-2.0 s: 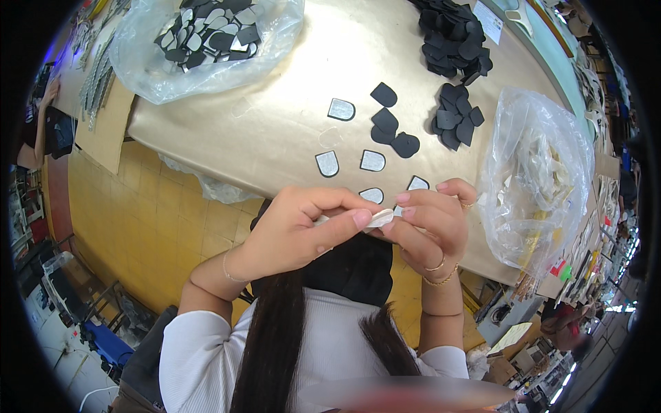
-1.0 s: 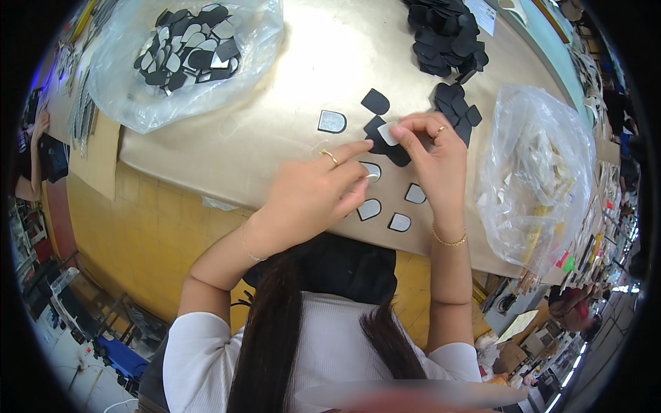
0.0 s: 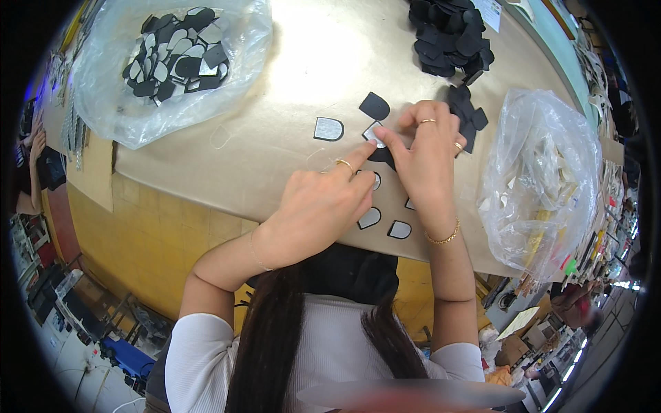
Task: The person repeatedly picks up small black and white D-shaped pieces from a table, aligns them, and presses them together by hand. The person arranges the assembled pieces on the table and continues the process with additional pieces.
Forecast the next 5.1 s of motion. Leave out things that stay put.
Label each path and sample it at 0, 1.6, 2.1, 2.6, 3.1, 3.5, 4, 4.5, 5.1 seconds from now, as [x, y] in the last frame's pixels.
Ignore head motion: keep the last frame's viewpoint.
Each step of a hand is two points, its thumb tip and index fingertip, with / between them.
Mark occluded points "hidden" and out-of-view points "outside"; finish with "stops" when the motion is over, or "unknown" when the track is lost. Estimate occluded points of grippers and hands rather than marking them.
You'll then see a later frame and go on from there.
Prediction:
stack of white D-shaped pieces: hidden [327, 255] [327, 267] [330, 269] [328, 256] [332, 254] [334, 259] [337, 241] [342, 241]
black D-shaped piece: [374, 134] [373, 183] stops
white D-shaped piece: [374, 134] [372, 182] stops
white backing paper: hidden hidden hidden hidden [381, 255] [384, 257] [398, 259] [390, 218] [399, 196]
left hand: [362, 189]/[355, 187] [357, 252]/[367, 234] [357, 256]/[375, 242] [359, 262]/[376, 247] [366, 262]/[375, 248] [372, 257]/[376, 251] [357, 221]/[363, 220] [374, 239]/[382, 217] [372, 229]/[395, 200]
right hand: [386, 129]/[396, 123] [377, 243]/[374, 242] [377, 250]/[381, 256] [383, 250]/[385, 259] [383, 252]/[384, 258] [382, 256]/[384, 263] [393, 254]/[407, 265] [390, 227]/[396, 229] [388, 214]/[398, 212]

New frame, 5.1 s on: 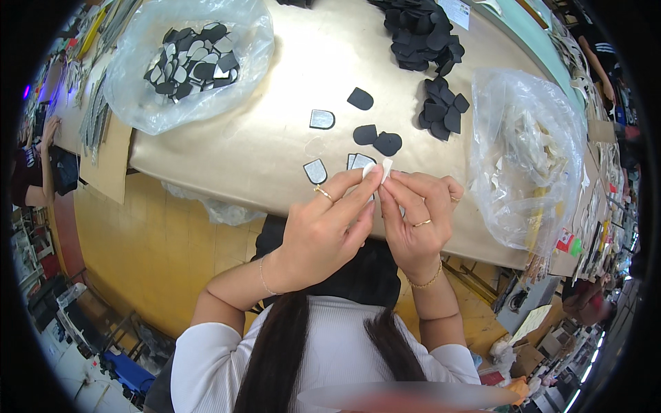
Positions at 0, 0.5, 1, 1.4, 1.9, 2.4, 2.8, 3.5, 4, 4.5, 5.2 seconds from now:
stack of white D-shaped pieces: [337, 212] [340, 213] [344, 210] [329, 197] [340, 197] [341, 205] [351, 210] [326, 192] hidden hidden [364, 169]
white D-shaped piece: hidden hidden hidden hidden hidden [369, 184] [379, 188] [398, 149] [383, 154] stops
white backing paper: [386, 168] [381, 171] [379, 177] [393, 196] hidden hidden hidden hidden hidden hidden hidden
left hand: [365, 203]/[381, 167] [365, 199]/[374, 168] [366, 197]/[370, 175] [356, 184]/[357, 186] [367, 184]/[368, 188] [352, 173]/[357, 184] [364, 178]/[366, 193] [356, 191]/[357, 177] [364, 208]/[366, 202] [362, 205]/[366, 198] [365, 176]/[363, 165]
right hand: [379, 189]/[385, 180] [376, 187]/[382, 182] [376, 191]/[381, 186] [408, 201]/[415, 200] [463, 195]/[480, 190] [524, 190]/[534, 184] [422, 205]/[431, 186] [402, 149]/[406, 148] [388, 147]/[397, 148] [387, 146]/[397, 148] [387, 162]/[388, 137]

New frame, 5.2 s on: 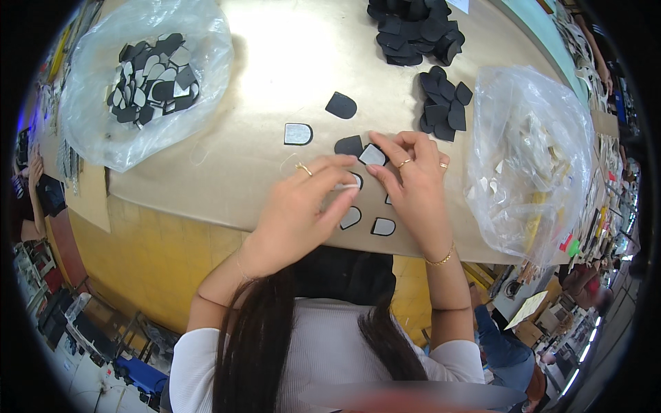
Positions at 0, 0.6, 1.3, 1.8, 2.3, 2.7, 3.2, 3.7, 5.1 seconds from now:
stack of white D-shaped pieces: [349, 186] [301, 193] [329, 238] hidden hidden hidden hidden hidden hidden
black D-shaped piece: [373, 156] [377, 189] stops
white D-shaped piece: [373, 156] [378, 187] stops
white D-shaped piece: hidden [332, 168] [398, 195] [379, 154] [375, 157] [373, 156] [398, 155] [376, 157] [379, 155]
left hand: [350, 193]/[347, 181] [329, 163]/[331, 161] [356, 204]/[355, 207] [361, 208]/[365, 179] [367, 204]/[370, 170] [365, 202]/[367, 170] [348, 192]/[357, 163] [355, 204]/[362, 173] [350, 196]/[357, 165]
right hand: [376, 170]/[376, 143] [384, 181]/[385, 167] [390, 195]/[387, 185] [384, 145]/[384, 142] [379, 148]/[380, 145] [378, 147]/[379, 140] [397, 148]/[402, 145] [376, 148]/[381, 143] [380, 146]/[384, 144]

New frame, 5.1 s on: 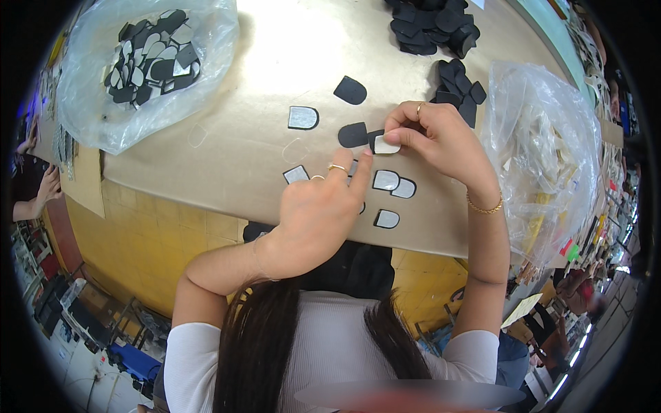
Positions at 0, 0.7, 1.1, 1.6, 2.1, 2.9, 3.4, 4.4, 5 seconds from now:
black D-shaped piece: [352, 134] [352, 134] [352, 134] [352, 134] [359, 134] [336, 134] [336, 135] [340, 134] [330, 130]
white D-shaped piece: hidden hidden hidden hidden hidden [369, 143] [337, 137] [340, 134] [330, 130]
left hand: [354, 186]/[363, 154] [361, 187]/[373, 154] [360, 184]/[373, 155] [356, 174]/[361, 147] [350, 148]/[352, 123] [332, 137]/[327, 123] [320, 171]/[328, 150] [335, 182]/[332, 149] [331, 176]/[329, 143]
right hand: [388, 135]/[392, 133] [387, 134]/[389, 131] [384, 132]/[388, 126] [386, 148]/[383, 127] [390, 152]/[389, 142] [376, 140]/[385, 139] [339, 128]/[354, 121] [341, 128]/[354, 113] [339, 144]/[336, 121]

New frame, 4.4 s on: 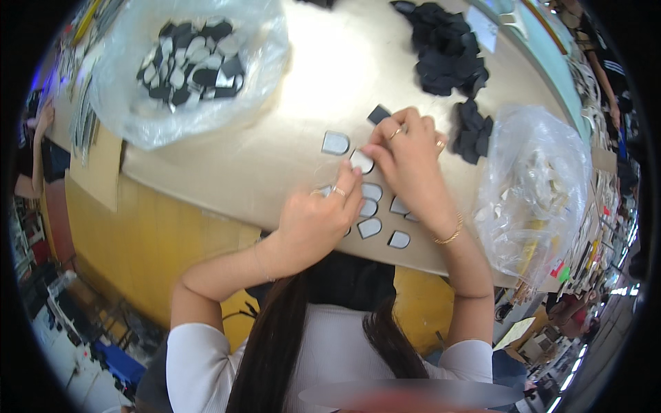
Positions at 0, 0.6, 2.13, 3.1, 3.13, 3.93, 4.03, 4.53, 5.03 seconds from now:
white D-shaped piece: hidden hidden hidden hidden hidden [367, 167] [388, 152] [382, 119] [380, 117]
left hand: [353, 204]/[354, 174] [349, 199]/[351, 168] [351, 196]/[355, 172] [349, 194]/[352, 167] [348, 191]/[351, 164] [351, 176]/[356, 158] [351, 176]/[355, 159] [365, 159]/[373, 133] [372, 161]/[373, 129]
right hand: [363, 155]/[376, 143] [360, 170]/[360, 149] [365, 164]/[371, 152] [368, 173]/[372, 168] [369, 176]/[372, 170] [378, 165]/[383, 160] [392, 149]/[399, 145] [389, 118]/[398, 118] [388, 117]/[395, 118]

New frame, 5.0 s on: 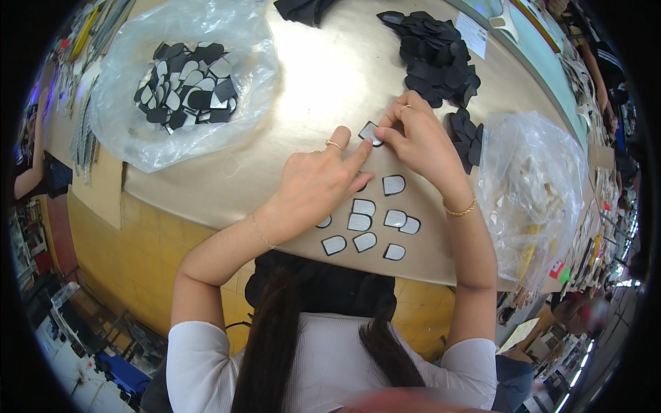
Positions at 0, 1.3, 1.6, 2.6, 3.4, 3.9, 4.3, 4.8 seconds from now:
black D-shaped piece: hidden [351, 177] [353, 182] [389, 273] [400, 277] [402, 278] [398, 273] [363, 226]
white D-shaped piece: hidden [351, 177] [353, 183] [389, 274] [400, 279] [401, 280] [398, 276] [363, 226]
left hand: [365, 176]/[365, 144] [342, 188]/[347, 166] [343, 191]/[346, 172] [369, 280]/[387, 268] [367, 285]/[393, 280] [369, 288]/[391, 281] [379, 296]/[389, 278] [361, 211]/[356, 197]
right hand: [380, 132]/[387, 132] [358, 183]/[367, 171] [361, 190]/[368, 179] [386, 279]/[392, 285] [389, 283]/[392, 294] [391, 282]/[394, 293] [397, 276]/[397, 290] [447, 218]/[448, 211]

